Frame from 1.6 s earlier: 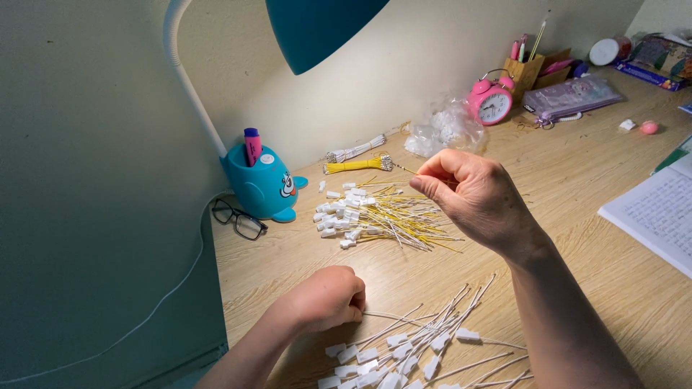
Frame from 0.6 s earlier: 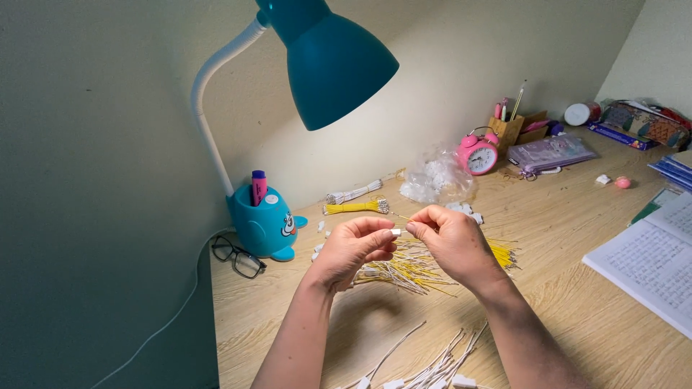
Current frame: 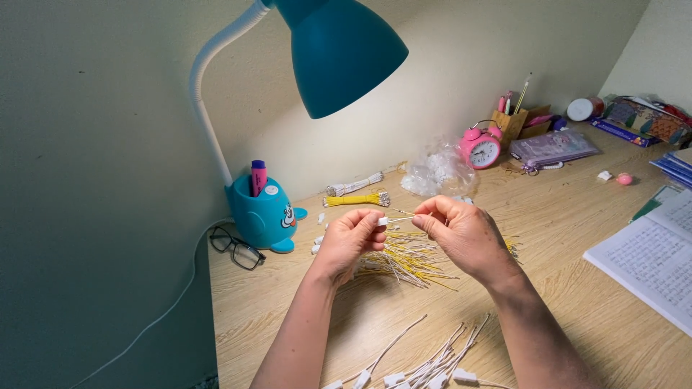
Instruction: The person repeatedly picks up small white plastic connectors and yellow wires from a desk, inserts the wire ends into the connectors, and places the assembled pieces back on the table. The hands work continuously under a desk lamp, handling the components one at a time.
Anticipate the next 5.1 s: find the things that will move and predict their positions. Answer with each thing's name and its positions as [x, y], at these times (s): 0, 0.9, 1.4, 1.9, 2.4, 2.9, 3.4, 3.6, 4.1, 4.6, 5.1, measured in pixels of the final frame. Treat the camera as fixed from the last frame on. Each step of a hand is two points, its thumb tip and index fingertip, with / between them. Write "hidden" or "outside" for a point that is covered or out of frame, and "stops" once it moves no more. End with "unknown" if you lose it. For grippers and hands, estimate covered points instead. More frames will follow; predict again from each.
white connector with white wire: [384, 221] [390, 224] [395, 226] [401, 226] [400, 225] [369, 240] hidden hidden hidden hidden hidden
white connector with white wire: [363, 378] [363, 378] [363, 378] [363, 378] [363, 378] [363, 378] [347, 348] [370, 272] [389, 225] [390, 218] [397, 212]
white connector with white wire: [333, 386] [333, 386] [333, 386] [333, 386] [333, 386] [333, 386] [332, 350] [359, 277] [371, 230] [375, 246] [379, 261]
left hand: [377, 212]/[383, 212] [385, 213]/[392, 214] [390, 215]/[398, 217] [396, 216]/[400, 216] [396, 218]/[399, 216] [369, 223]/[366, 213] [374, 227]/[374, 214] [377, 217]/[378, 213] [371, 201]/[385, 199] [374, 209]/[385, 210] [380, 206]/[386, 209]
right hand: [417, 219]/[412, 217] [419, 224]/[421, 229] [421, 226]/[422, 233] [419, 224]/[419, 229] [412, 223]/[413, 227] [394, 340]/[383, 323] [395, 343]/[396, 334] [427, 285]/[430, 285] [424, 258]/[427, 254] [428, 239]/[433, 238] [462, 211]/[461, 207]

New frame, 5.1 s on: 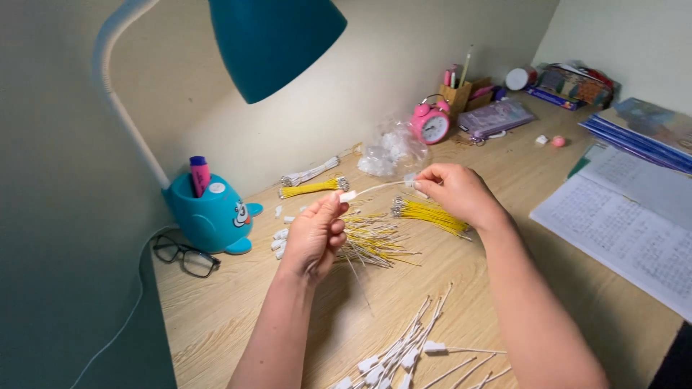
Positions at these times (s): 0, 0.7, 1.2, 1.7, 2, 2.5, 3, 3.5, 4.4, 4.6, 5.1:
white connector with white wire: [349, 197] [331, 196] [339, 206] [334, 201] [331, 204] [336, 209] [333, 209] [333, 209] [335, 208] [336, 209] [340, 208]
white connector with white wire: [339, 249] [326, 234] [337, 244] [328, 233] [323, 232] [331, 245] [322, 239] [323, 238] [326, 238] stops
yellow wire: hidden hidden hidden hidden hidden [400, 154] [351, 209] stops
left hand: [336, 191]/[342, 193] [319, 190]/[332, 201] [334, 191]/[339, 195] [325, 195]/[326, 193] [322, 194]/[327, 193] [329, 198]/[330, 197] [325, 195]/[330, 198] [324, 194]/[329, 199] [325, 193]/[330, 201] [327, 193]/[332, 201] [332, 195]/[336, 202]
right hand: [417, 187]/[416, 183] [408, 182]/[404, 178] [411, 195]/[406, 188] [417, 192]/[416, 194] [416, 188]/[420, 191] [407, 157]/[403, 157] [357, 212]/[359, 215] stops

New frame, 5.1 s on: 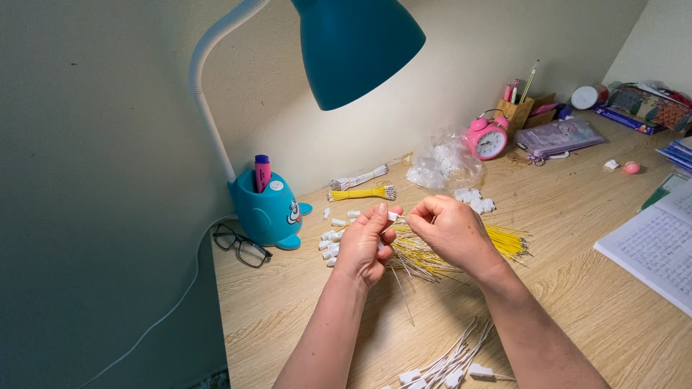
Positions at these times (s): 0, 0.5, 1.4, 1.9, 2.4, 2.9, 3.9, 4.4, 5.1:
white connector with white wire: [381, 245] [385, 251] [382, 259] [359, 223] [390, 213] [381, 208] [384, 210] stops
small bunch of yellow wires: hidden hidden hidden hidden hidden [468, 227] [481, 211] [486, 199] [487, 193]
left hand: [384, 203]/[386, 209] [387, 203]/[389, 210] [380, 199]/[377, 204] [331, 185]/[355, 190] [384, 197]/[385, 201] [373, 196]/[373, 194] [376, 196]/[375, 195] stops
right hand: [412, 220]/[414, 224] [408, 220]/[412, 225] [409, 216]/[406, 217] [381, 252]/[383, 255] [403, 228]/[402, 229] [473, 219]/[471, 217] [492, 211]/[488, 212] [497, 199]/[494, 197] [488, 198]/[488, 198]

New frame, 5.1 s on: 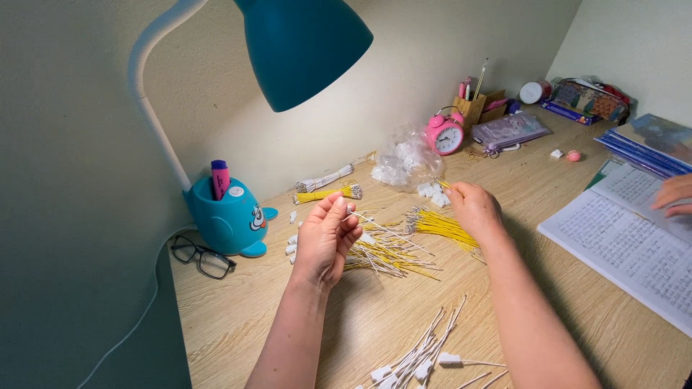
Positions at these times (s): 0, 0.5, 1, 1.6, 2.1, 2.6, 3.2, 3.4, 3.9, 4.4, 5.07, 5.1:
white connector with white wire: [349, 211] [352, 213] [376, 222] [366, 226] [353, 214] [353, 212] [353, 210] [352, 210] [357, 212] [346, 211] [356, 212] [356, 212]
small bunch of yellow wires: [447, 187] [411, 186] [381, 201] [384, 207] [387, 200] [383, 204] [390, 206] [388, 205] [389, 206] [400, 197] [390, 207] [390, 207]
left hand: [341, 198]/[341, 196] [348, 201]/[348, 195] [380, 209]/[381, 210] [365, 207]/[367, 205] [345, 203]/[349, 199] [344, 200]/[349, 199] [343, 204]/[349, 197] [343, 204]/[348, 198] [348, 205]/[352, 199] [338, 207]/[345, 199] [347, 207]/[353, 199] [347, 206]/[353, 199]
right hand: [448, 191]/[447, 192] [411, 187]/[409, 192] [367, 207]/[368, 213] [367, 212]/[368, 217] [376, 207]/[375, 212] [368, 211]/[370, 218] [374, 213]/[378, 221] [375, 214]/[379, 221] [375, 215]/[380, 222] [385, 203]/[386, 210] [376, 218]/[381, 223] [376, 217]/[382, 223]

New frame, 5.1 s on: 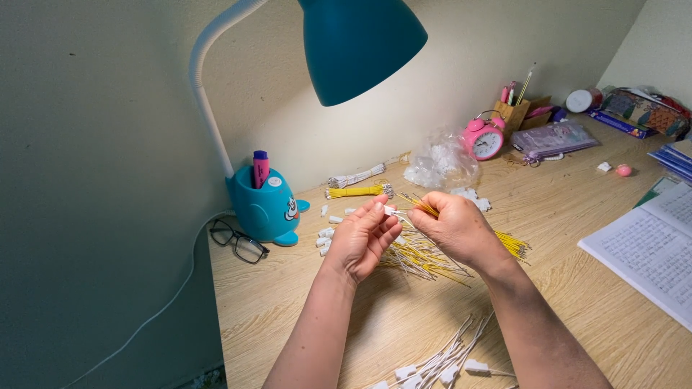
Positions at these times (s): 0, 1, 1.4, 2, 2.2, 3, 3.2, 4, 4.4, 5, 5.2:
right hand: [411, 217]/[417, 223] [407, 213]/[411, 219] [406, 213]/[410, 221] [405, 210]/[407, 221] [404, 210]/[405, 219] [407, 209]/[406, 213] [403, 207]/[404, 212] [404, 216]/[406, 222] [408, 212]/[409, 219] stops

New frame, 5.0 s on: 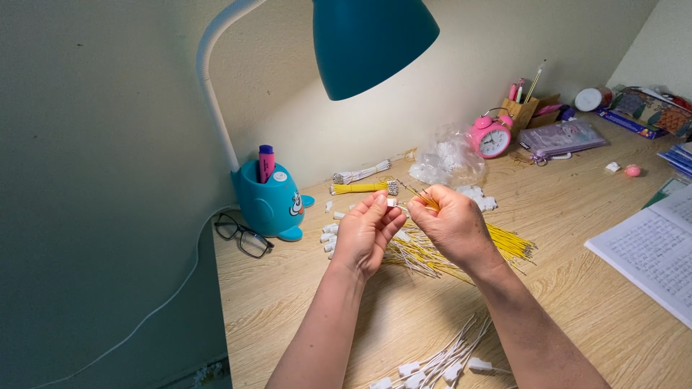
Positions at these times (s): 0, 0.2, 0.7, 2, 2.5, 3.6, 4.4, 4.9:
small bunch of yellow wires: [428, 201] [428, 200] [428, 200] [424, 203] [421, 206] [426, 199] [500, 173] [537, 171]
left hand: [382, 197]/[386, 194] [383, 197]/[387, 193] [383, 198]/[387, 194] [393, 202]/[394, 197] [385, 202]/[385, 197] [395, 194]/[400, 194] [408, 358]/[405, 344] [478, 369]/[473, 344]
right hand: [411, 209]/[414, 212] [414, 206]/[417, 212] [417, 206]/[419, 212] [412, 209]/[413, 219] [409, 208]/[412, 215] [417, 197]/[416, 209] [475, 170]/[477, 179] [504, 166]/[507, 187]

